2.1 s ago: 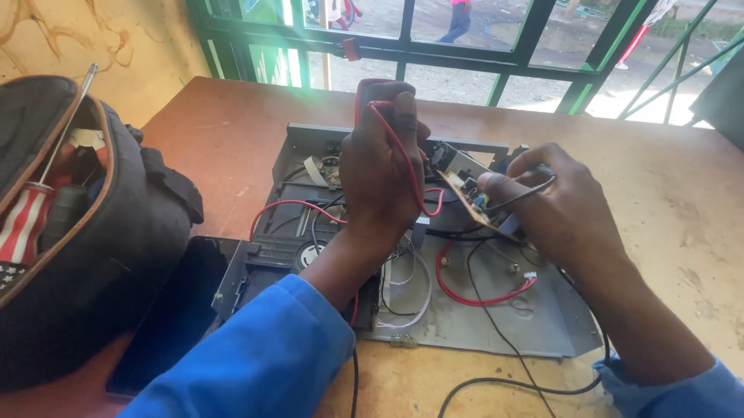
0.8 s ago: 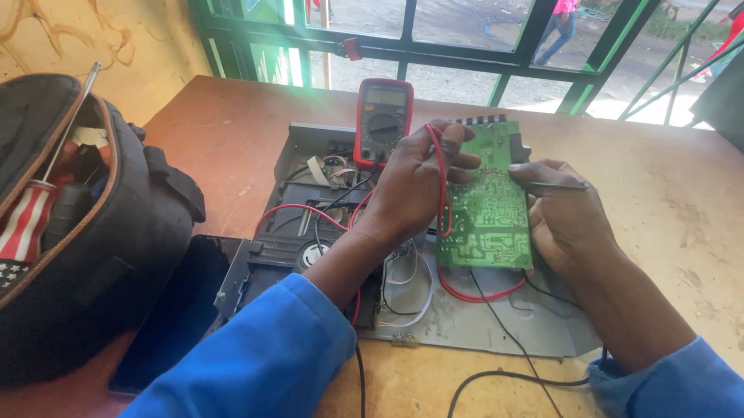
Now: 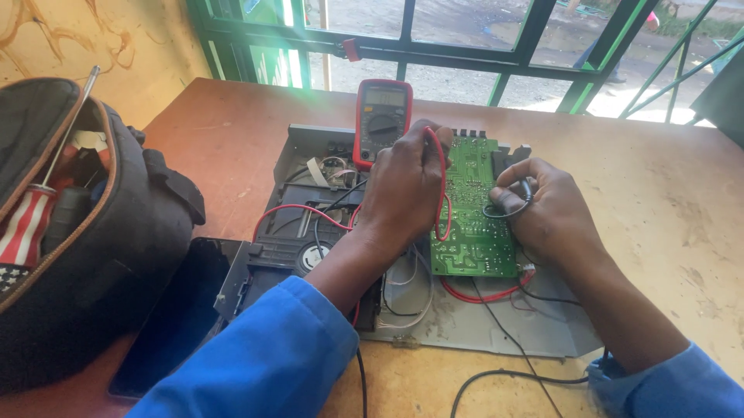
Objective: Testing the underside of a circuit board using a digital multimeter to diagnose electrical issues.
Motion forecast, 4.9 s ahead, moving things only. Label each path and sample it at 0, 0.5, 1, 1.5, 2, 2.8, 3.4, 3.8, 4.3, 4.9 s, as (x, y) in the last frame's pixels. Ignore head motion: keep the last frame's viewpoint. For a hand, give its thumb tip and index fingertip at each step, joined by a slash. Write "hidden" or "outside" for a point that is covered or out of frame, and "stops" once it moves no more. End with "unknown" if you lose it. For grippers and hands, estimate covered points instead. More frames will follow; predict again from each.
red multimeter probe with lead: (435, 139) (435, 142) (433, 149) (434, 152) (441, 158) (447, 164) (451, 168) stops
black multimeter probe with lead: (524, 188) (526, 181) (535, 168) (542, 164) (554, 161) (548, 176) (544, 184) (538, 186) stops
left hand: (437, 130)/(451, 139) (439, 135)/(458, 142) (460, 134)/(452, 173) (461, 140)/(459, 154) (472, 150)/(475, 165) (477, 159)/(478, 166) (475, 162)/(483, 170) (476, 166)/(483, 171) stops
right hand: (497, 197)/(497, 185) (504, 168)/(506, 172) (530, 160)/(506, 165) (518, 156)/(506, 171) (532, 158)/(519, 167) (521, 171)/(506, 173) (511, 175)/(497, 177) (505, 178)/(496, 175) stops

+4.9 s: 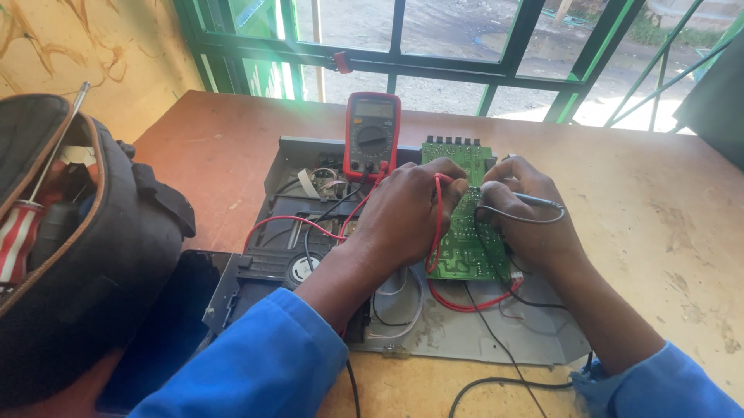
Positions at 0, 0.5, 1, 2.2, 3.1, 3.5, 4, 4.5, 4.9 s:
red multimeter probe with lead: (441, 181) (440, 182) (441, 184) (340, 132) (450, 188) (449, 195) (446, 200) (450, 197) (448, 212)
black multimeter probe with lead: (521, 197) (520, 199) (520, 200) (497, 204) (534, 190) (527, 192) (515, 198) (500, 201) (488, 227)
left hand: (459, 181)/(467, 185) (460, 182)/(466, 186) (459, 184)/(465, 186) (357, 118)/(339, 122) (464, 179)/(467, 163) (470, 190)/(462, 185) (459, 197)/(460, 188) (465, 191)/(462, 186) (459, 208)/(461, 199)
right hand: (487, 186)/(480, 185) (486, 188)/(479, 185) (487, 188)/(481, 184) (460, 192)/(456, 177) (513, 155)/(491, 179) (502, 159)/(483, 185) (481, 173)/(476, 185) (464, 186)/(471, 180) (460, 219)/(469, 196)

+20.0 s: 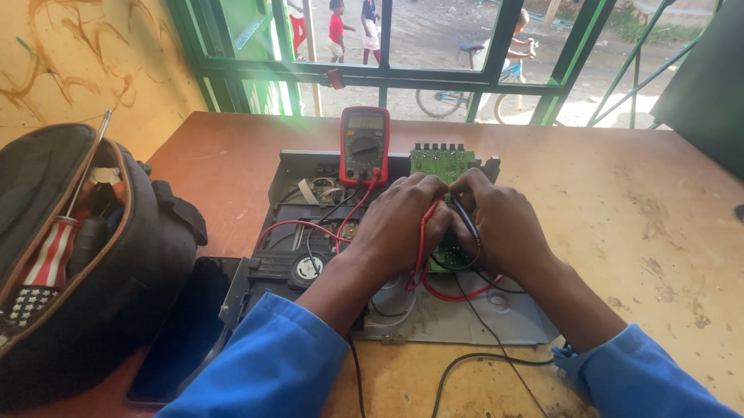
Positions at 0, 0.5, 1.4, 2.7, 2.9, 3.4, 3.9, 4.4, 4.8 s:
red multimeter probe with lead: (430, 210) (431, 211) (431, 207) (407, 204) (408, 206) stops
black multimeter probe with lead: (465, 217) (466, 218) (499, 180) (472, 165) stops
left hand: (442, 207)/(447, 197) (442, 209)/(440, 198) (439, 204)/(441, 196) (416, 187)/(416, 193) (419, 189)/(418, 193) (427, 194)/(429, 198) stops
right hand: (444, 213)/(453, 193) (445, 212)/(453, 193) (462, 184)/(472, 176) (487, 171)/(474, 162) (482, 176)/(473, 165) (471, 186)/(468, 166) (465, 191)/(468, 167) stops

